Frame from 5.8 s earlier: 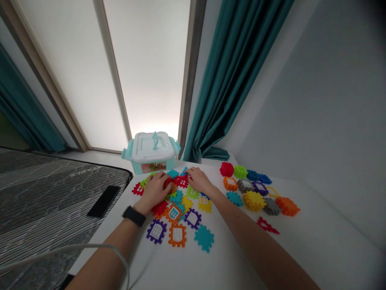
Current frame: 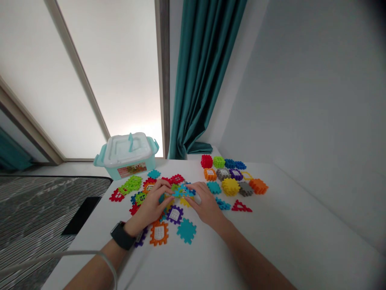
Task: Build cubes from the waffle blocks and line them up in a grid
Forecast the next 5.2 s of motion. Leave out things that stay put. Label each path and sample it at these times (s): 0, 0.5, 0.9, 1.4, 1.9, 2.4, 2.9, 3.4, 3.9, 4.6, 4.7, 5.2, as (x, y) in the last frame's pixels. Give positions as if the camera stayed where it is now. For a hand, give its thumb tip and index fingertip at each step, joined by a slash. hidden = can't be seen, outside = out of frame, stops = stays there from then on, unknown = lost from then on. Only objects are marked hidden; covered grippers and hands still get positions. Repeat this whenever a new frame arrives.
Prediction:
light blue triangular waffle block: (183, 193) (184, 193) (186, 195) (199, 202) (224, 202) (222, 203) stops
left hand: (172, 196)/(173, 197) (175, 198)/(175, 200) (176, 200)/(176, 200) (189, 207)/(190, 202) (215, 208)/(212, 200) (213, 210)/(209, 208) (212, 209)/(210, 208) (212, 209)/(210, 208) (212, 211)/(210, 208) (178, 200)/(180, 199) (171, 199)/(173, 198) (145, 194)/(151, 189)
right hand: (186, 197)/(184, 188) (187, 196)/(185, 186) (187, 199)/(186, 191) (200, 206)/(199, 198) (233, 203)/(230, 200) (230, 206)/(225, 203) (231, 207)/(228, 207) (232, 209)/(228, 208) (233, 209)/(229, 203) (210, 199)/(205, 198) (201, 199)/(196, 198) (174, 208)/(169, 204)

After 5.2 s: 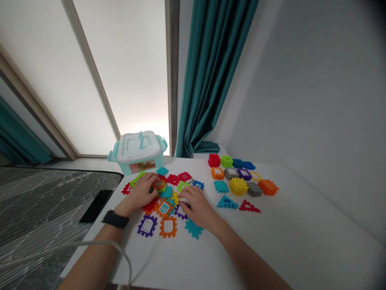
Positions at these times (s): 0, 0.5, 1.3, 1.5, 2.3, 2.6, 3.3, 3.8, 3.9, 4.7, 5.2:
orange square block with white window: (159, 184) (160, 186) (166, 189) (174, 191) (184, 191) (184, 191) (183, 189) (184, 191) (184, 192) (179, 192) (182, 196)
left hand: (154, 189)/(160, 185) (159, 191)/(161, 188) (166, 195)/(168, 184) (173, 198)/(175, 186) (177, 199)/(179, 184) (176, 197)/(178, 185) (176, 194)/(177, 186) (179, 196)/(178, 192) (177, 193)/(178, 194) (176, 187)/(175, 194) (178, 192)/(178, 194)
right hand: (182, 203)/(178, 200) (184, 206)/(179, 204) (186, 205)/(180, 201) (187, 201)/(181, 192) (189, 200)/(186, 186) (188, 200)/(187, 187) (190, 198)/(189, 183) (193, 196)/(189, 195) (193, 192)/(191, 193) (186, 202)/(184, 186) (185, 204)/(181, 193)

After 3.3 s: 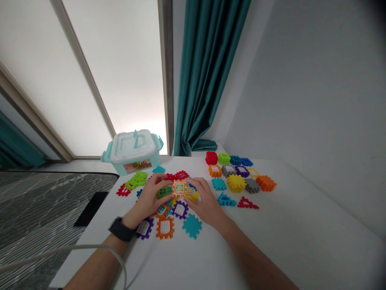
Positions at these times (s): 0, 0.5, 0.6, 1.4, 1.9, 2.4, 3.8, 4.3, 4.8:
orange square block with white window: (180, 188) (181, 191) (180, 191) (176, 192) (178, 196) (180, 191) (186, 188) (201, 177) (215, 166)
left hand: (172, 194)/(173, 185) (175, 195)/(175, 191) (173, 193)/(174, 193) (172, 187)/(171, 194) (174, 192)/(174, 193) (176, 200)/(176, 185) (182, 197)/(182, 184) (197, 185)/(197, 173) (211, 172)/(210, 163)
right hand: (187, 197)/(185, 182) (189, 195)/(185, 194) (190, 191)/(188, 193) (183, 201)/(180, 185) (182, 203)/(178, 192) (185, 200)/(181, 190) (193, 194)/(189, 188) (211, 183)/(207, 178) (243, 177)/(238, 170)

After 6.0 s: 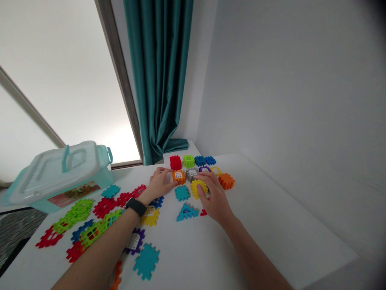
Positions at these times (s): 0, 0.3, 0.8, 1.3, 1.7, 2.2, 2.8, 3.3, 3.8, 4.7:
blue square window block: (157, 201) (157, 201) (157, 201) (157, 201) (155, 199) (155, 197) (141, 215) (136, 208) (139, 212) (142, 209)
left hand: (176, 182)/(174, 172) (173, 181)/(172, 172) (158, 193)/(160, 183) (132, 212)/(136, 205) (128, 217)/(133, 211) (128, 217)/(133, 212) (137, 228)/(137, 207) (131, 219)/(126, 205) (134, 225)/(130, 207) (133, 221)/(127, 212)
right hand: (200, 186)/(194, 178) (197, 187)/(192, 181) (188, 191)/(182, 186) (163, 207)/(160, 204) (159, 204)/(157, 203) (160, 202)/(156, 196) (152, 220)/(138, 217) (140, 223)/(139, 200) (140, 223)/(138, 200) (142, 221)/(142, 203)

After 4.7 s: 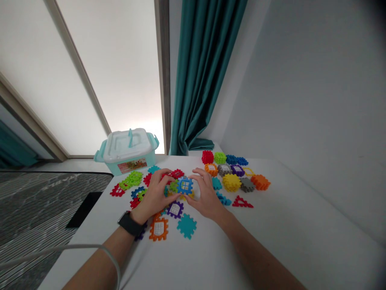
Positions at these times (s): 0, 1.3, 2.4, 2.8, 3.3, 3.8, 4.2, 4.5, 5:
blue square window block: (185, 185) (206, 194) (195, 192) (194, 193) (193, 192) (189, 192) (185, 186) stops
left hand: (178, 192)/(175, 184) (177, 191)/(179, 188) (184, 204)/(186, 195) (182, 198)/(185, 191) (180, 196)/(185, 188) (184, 201)/(186, 186) (180, 195)/(181, 179) (182, 196)/(182, 181) (182, 193)/(179, 187)
right hand: (186, 194)/(188, 179) (210, 179)/(204, 178) (193, 199)/(196, 188) (193, 199)/(195, 189) (194, 193)/(192, 188) (192, 188)/(191, 184) (189, 194)/(187, 177) (188, 196)/(187, 180) (188, 194)/(189, 180)

